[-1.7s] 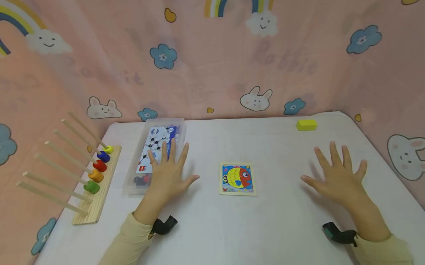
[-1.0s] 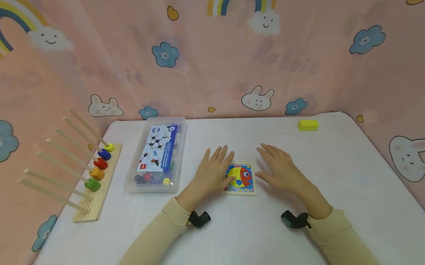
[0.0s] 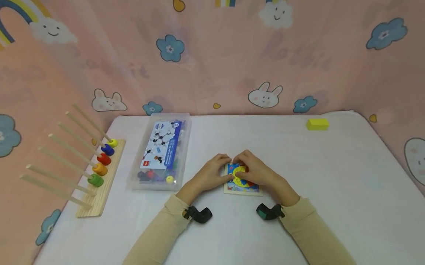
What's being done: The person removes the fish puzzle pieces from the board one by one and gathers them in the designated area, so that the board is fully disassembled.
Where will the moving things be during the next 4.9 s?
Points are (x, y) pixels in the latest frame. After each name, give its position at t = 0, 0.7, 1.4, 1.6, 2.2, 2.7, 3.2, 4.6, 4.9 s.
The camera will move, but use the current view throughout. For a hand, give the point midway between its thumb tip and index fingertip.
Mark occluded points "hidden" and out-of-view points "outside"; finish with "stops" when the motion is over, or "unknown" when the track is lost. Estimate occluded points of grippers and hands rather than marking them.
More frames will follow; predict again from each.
blue puzzle corner piece with yellow tab: (232, 169) (234, 167) (242, 163) (258, 158) (282, 152) stops
right hand: (240, 168) (240, 166) (250, 161) (266, 156) (290, 150) (290, 151) (290, 150) (243, 167) (242, 170)

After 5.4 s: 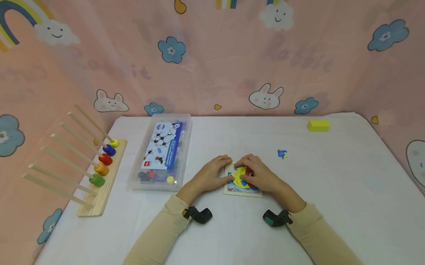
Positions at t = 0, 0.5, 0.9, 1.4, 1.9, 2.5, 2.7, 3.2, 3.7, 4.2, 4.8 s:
blue, yellow and red puzzle edge piece: (242, 169) (241, 169) (242, 169) (244, 167) (261, 160) (289, 154) (296, 154) (300, 154) stops
right hand: (243, 170) (246, 168) (246, 167) (249, 165) (265, 159) (294, 153) (300, 152) (305, 152) (304, 152) (305, 148) (287, 155)

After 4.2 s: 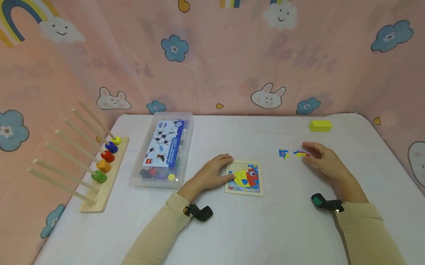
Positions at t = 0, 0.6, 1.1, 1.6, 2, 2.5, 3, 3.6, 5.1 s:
blue and red fish-eye puzzle piece: (253, 170) (253, 170) (253, 170) (253, 170) (253, 171) (253, 171) (253, 169) (253, 169) (310, 154)
right hand: (306, 149) (288, 155) (268, 160) (255, 165) (254, 173) (255, 174) (256, 169) (257, 167) (313, 151)

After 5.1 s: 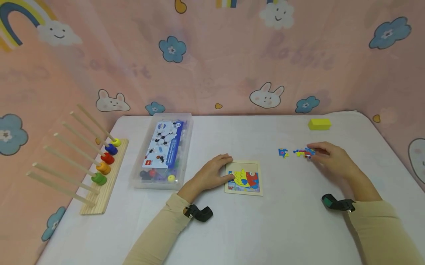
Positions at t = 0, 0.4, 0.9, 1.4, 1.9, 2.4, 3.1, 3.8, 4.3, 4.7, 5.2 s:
blue and red fish-eye puzzle piece: (309, 152) (319, 153) stops
right hand: (313, 150) (321, 151) (322, 151) (322, 150) (311, 152) (281, 162) (239, 173) stops

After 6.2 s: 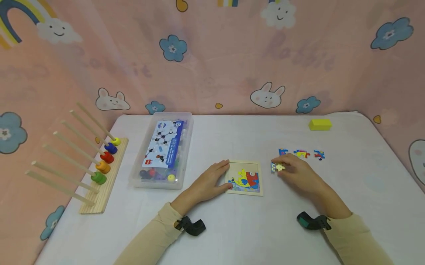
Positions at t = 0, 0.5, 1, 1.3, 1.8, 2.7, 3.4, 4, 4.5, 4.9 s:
yellow and blue fish-tail puzzle piece: (278, 168) (287, 168) stops
right hand: (279, 167) (289, 166) (289, 167) (289, 164) (278, 165) (248, 172) stops

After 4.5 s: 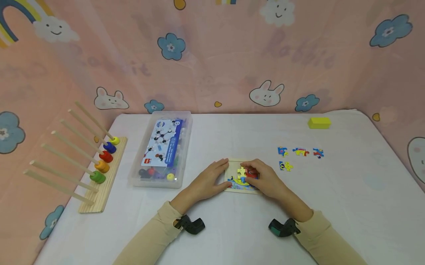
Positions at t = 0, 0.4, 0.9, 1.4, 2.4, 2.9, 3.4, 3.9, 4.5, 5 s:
yellow fish-body puzzle piece: (242, 174) (243, 172) (255, 169) (288, 167) (304, 167) stops
right hand: (248, 171) (249, 170) (262, 166) (293, 164) (309, 164) (310, 163) (304, 163) (289, 165) (263, 171) (256, 175)

